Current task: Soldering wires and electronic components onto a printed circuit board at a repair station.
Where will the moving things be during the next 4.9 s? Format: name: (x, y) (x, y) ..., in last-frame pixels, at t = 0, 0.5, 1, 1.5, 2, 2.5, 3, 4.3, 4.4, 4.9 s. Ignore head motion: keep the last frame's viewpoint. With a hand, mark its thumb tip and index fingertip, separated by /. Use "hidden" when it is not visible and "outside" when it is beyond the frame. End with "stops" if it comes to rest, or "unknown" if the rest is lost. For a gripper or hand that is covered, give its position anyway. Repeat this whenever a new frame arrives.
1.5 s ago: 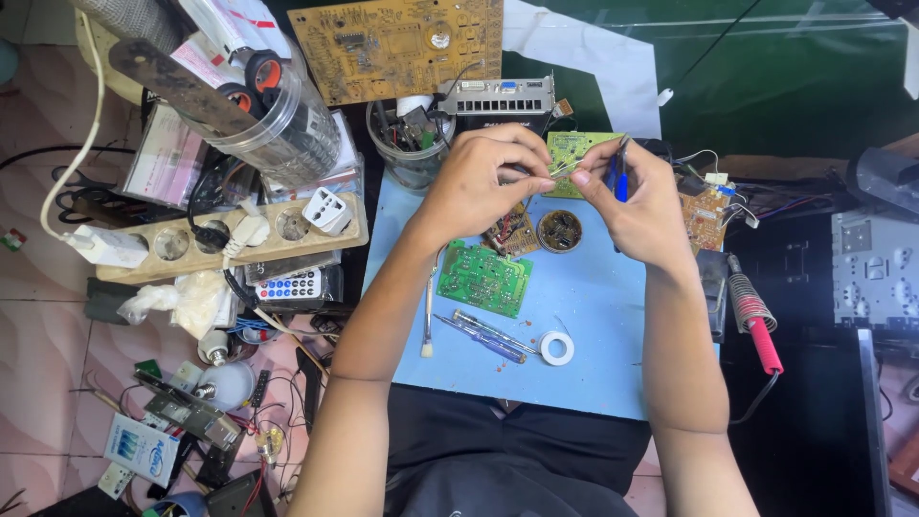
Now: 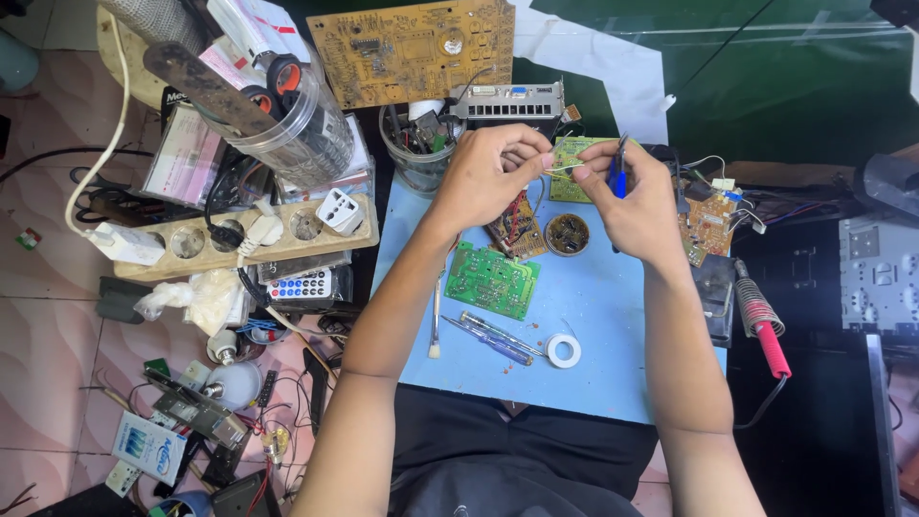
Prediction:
blue-handled wire cutters: (619, 171) (619, 173) (612, 175) (587, 196) (582, 198) (582, 195) (587, 207) (587, 202) stops
left hand: (541, 159)/(553, 152) (542, 168)/(554, 151) (538, 170)/(544, 138) (546, 168)/(533, 128) (551, 174)/(538, 136) (551, 175)/(538, 140) (558, 182)/(545, 149) stops
right hand: (577, 167)/(582, 160) (577, 170)/(582, 163) (573, 169)/(572, 161) (548, 200)/(568, 212) (544, 197)/(564, 217) (549, 188)/(571, 230) (556, 207)/(573, 242) (553, 196)/(575, 236) stops

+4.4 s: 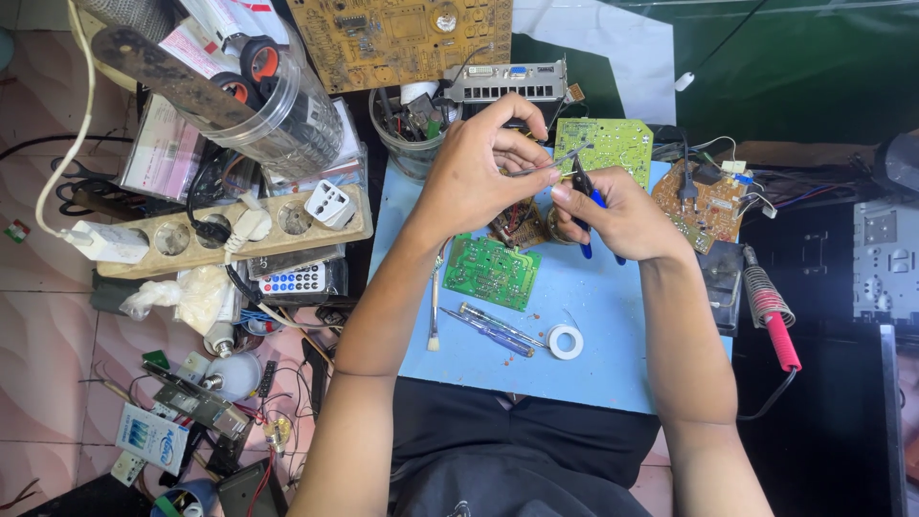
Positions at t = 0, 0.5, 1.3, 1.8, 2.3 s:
left hand: (559, 174)/(539, 142) (556, 169)/(538, 138) (557, 166)/(535, 137) (559, 171)/(555, 109) (560, 168)/(560, 92)

